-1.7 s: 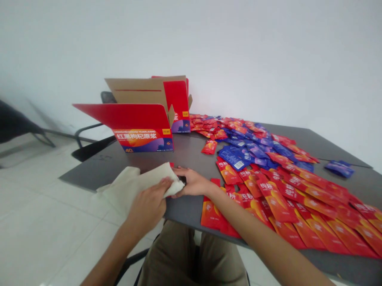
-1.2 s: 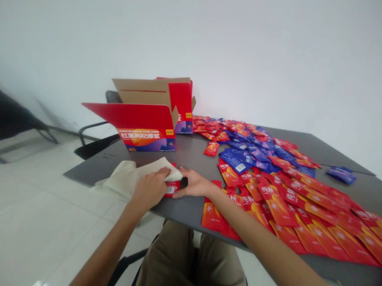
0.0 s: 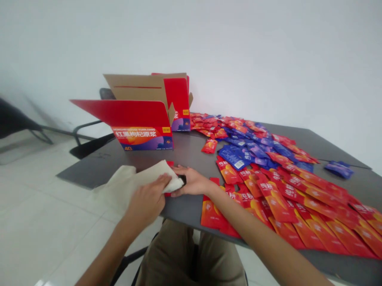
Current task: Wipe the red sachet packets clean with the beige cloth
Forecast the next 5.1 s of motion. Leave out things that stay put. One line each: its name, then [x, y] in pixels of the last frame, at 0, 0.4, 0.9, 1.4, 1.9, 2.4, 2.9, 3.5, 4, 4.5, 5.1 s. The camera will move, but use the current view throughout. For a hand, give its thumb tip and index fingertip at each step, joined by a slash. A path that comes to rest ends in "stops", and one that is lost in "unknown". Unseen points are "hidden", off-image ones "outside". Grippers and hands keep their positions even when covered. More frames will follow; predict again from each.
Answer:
red sachet packet: [169, 189] [171, 167] [171, 185] [172, 186] [171, 186] [171, 168] [170, 168] [171, 186] [171, 186] [171, 168] [170, 188]
left hand: [160, 192]/[170, 178] [160, 193]/[172, 179] [158, 184]/[167, 172] [159, 183]/[167, 171] [159, 187]/[169, 174] [161, 195]/[172, 179] [160, 195]/[171, 180] [158, 183]/[167, 171] [158, 185]/[166, 173] [160, 197]/[172, 182] [160, 193]/[171, 179]

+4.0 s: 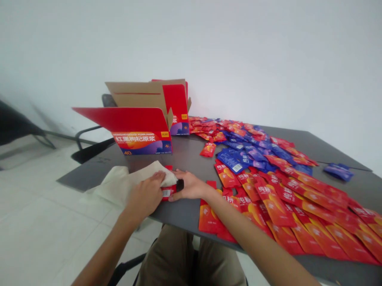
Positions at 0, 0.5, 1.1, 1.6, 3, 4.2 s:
beige cloth: [128, 183] [131, 190] [130, 189] [127, 185] [130, 193] [130, 193]
red sachet packet: [169, 188] [169, 171] [168, 191] [171, 187] [168, 171] [168, 171]
left hand: [156, 187]/[164, 175] [158, 199]/[171, 184] [158, 195]/[170, 181] [158, 188]/[167, 176] [160, 195]/[170, 180] [158, 196]/[169, 180]

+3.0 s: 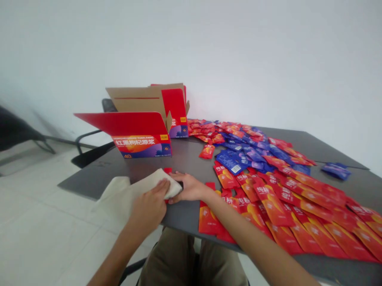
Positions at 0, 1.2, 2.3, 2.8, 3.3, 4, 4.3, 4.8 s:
beige cloth: [130, 195] [130, 195] [124, 193] [104, 192] [106, 190] [108, 192] [106, 193] [125, 192]
red sachet packet: [168, 172] [168, 172] [167, 188] [162, 186] [170, 178] [176, 182] [173, 184] [171, 188]
left hand: [160, 197]/[170, 182] [158, 197]/[169, 182] [154, 187]/[162, 175] [131, 182]/[141, 172] [134, 185]/[143, 174] [134, 185]/[144, 175] [135, 186]/[147, 176] [160, 186]/[177, 176]
right hand: [170, 204]/[163, 180] [170, 204]/[164, 180] [169, 204]/[163, 179] [158, 213]/[159, 177] [162, 193]/[155, 181] [180, 186]/[180, 178] [186, 185]/[188, 175] [168, 197]/[170, 178]

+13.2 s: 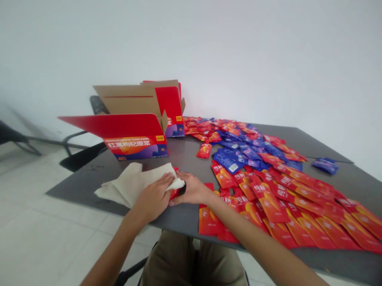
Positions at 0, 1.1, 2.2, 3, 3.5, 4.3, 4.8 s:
beige cloth: [135, 184] [133, 192] [131, 185] [131, 192] [134, 187] [134, 193] [134, 191]
red sachet packet: [174, 191] [175, 174] [175, 188] [175, 173] [175, 192] [175, 171] [176, 172]
left hand: [168, 191]/[176, 178] [167, 204]/[176, 189] [168, 187]/[174, 176] [166, 200]/[175, 185] [170, 194]/[177, 181] [167, 203]/[178, 188] [169, 199]/[178, 185]

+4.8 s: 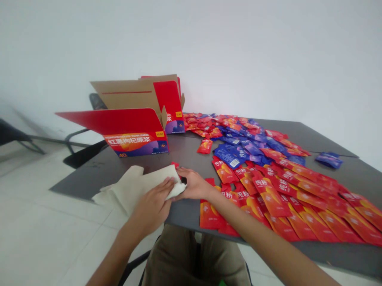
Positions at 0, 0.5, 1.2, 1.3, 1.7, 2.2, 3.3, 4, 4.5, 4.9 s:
beige cloth: [135, 188] [132, 183] [135, 186] [133, 190] [133, 191] [134, 187] [135, 182] [131, 180] [111, 187] [111, 188]
red sachet packet: [176, 168] [175, 188] [176, 171] [175, 169] [175, 170] [176, 168] [176, 188] [174, 184] [168, 184] [175, 173]
left hand: [169, 196]/[178, 182] [168, 189]/[175, 177] [168, 194]/[177, 181] [168, 196]/[176, 182] [167, 198]/[176, 183] [169, 193]/[177, 180] [168, 189]/[176, 176] [167, 184]/[174, 173] [147, 183]/[153, 173] [148, 184]/[153, 174]
right hand: [172, 203]/[169, 177] [172, 202]/[171, 175] [172, 204]/[170, 176] [172, 204]/[170, 177] [172, 204]/[170, 177] [172, 203]/[170, 178] [172, 203]/[170, 179] [171, 202]/[169, 177] [160, 202]/[164, 179] [169, 191]/[169, 174]

